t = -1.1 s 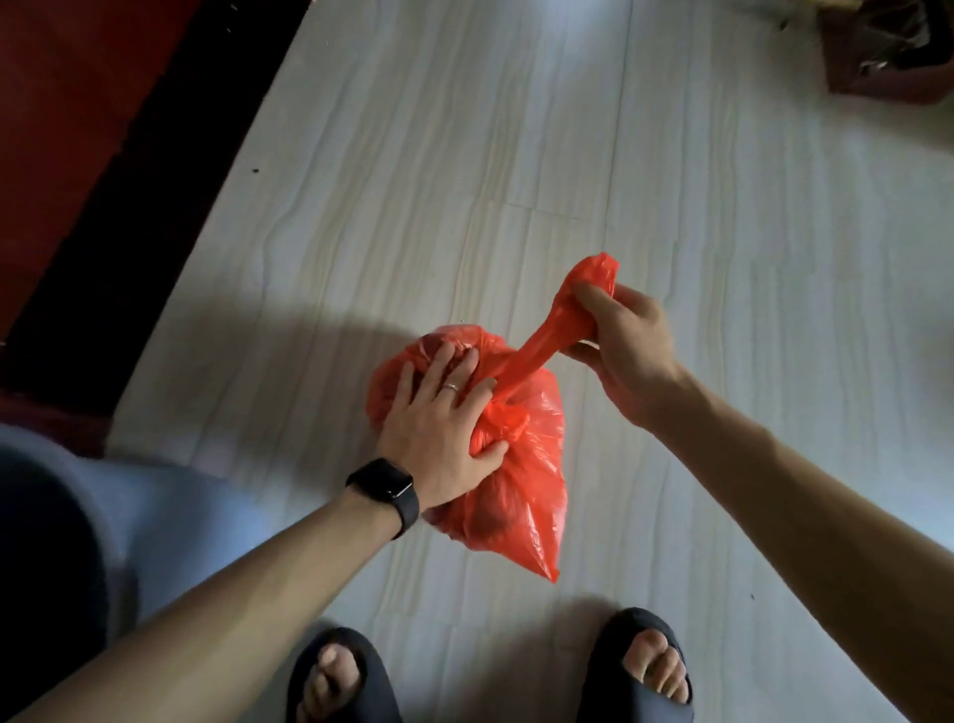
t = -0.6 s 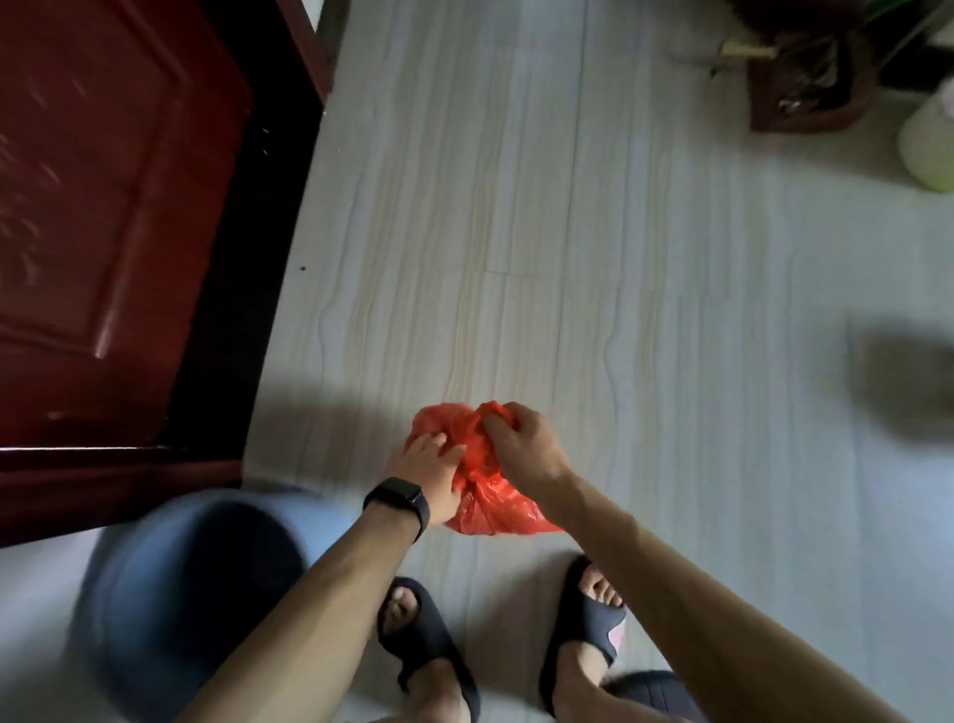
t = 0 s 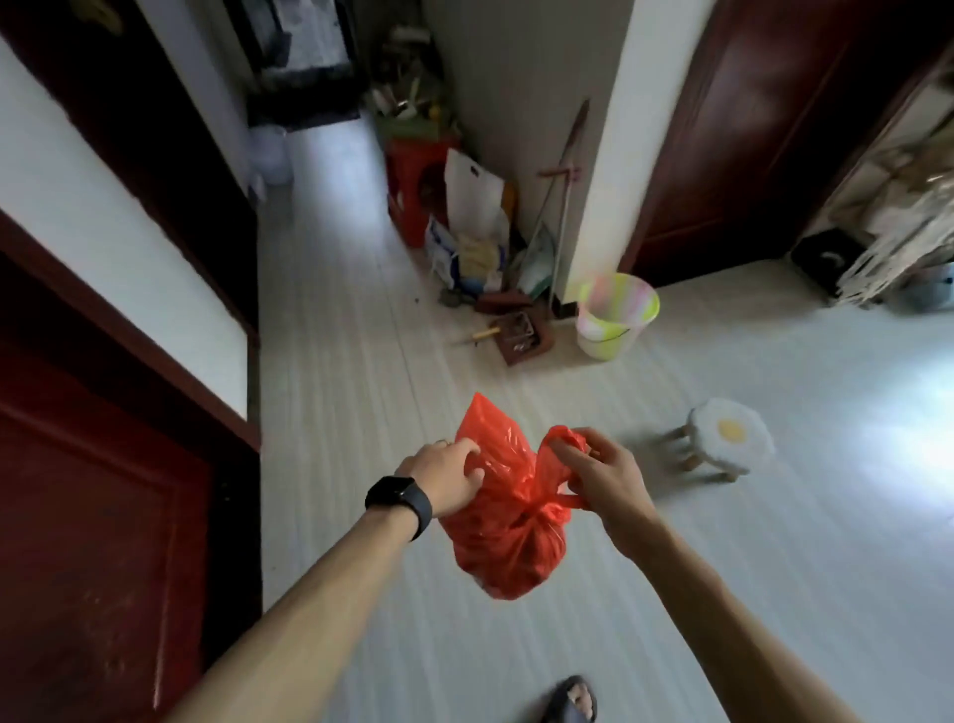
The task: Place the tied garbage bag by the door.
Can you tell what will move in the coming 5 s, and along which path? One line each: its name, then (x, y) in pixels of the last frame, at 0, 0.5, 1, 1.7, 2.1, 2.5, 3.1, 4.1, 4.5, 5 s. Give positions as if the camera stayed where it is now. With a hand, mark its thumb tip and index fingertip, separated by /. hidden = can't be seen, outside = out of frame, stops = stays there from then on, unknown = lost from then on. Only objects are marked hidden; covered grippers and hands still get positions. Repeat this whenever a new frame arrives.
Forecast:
tied red plastic garbage bag: (507, 517) outside outside outside outside outside outside hidden hidden hidden
left hand: (481, 468)/(480, 449) (874, 261)/(875, 226) outside outside outside outside outside unknown
right hand: (551, 449)/(545, 448) outside outside outside outside outside outside unknown

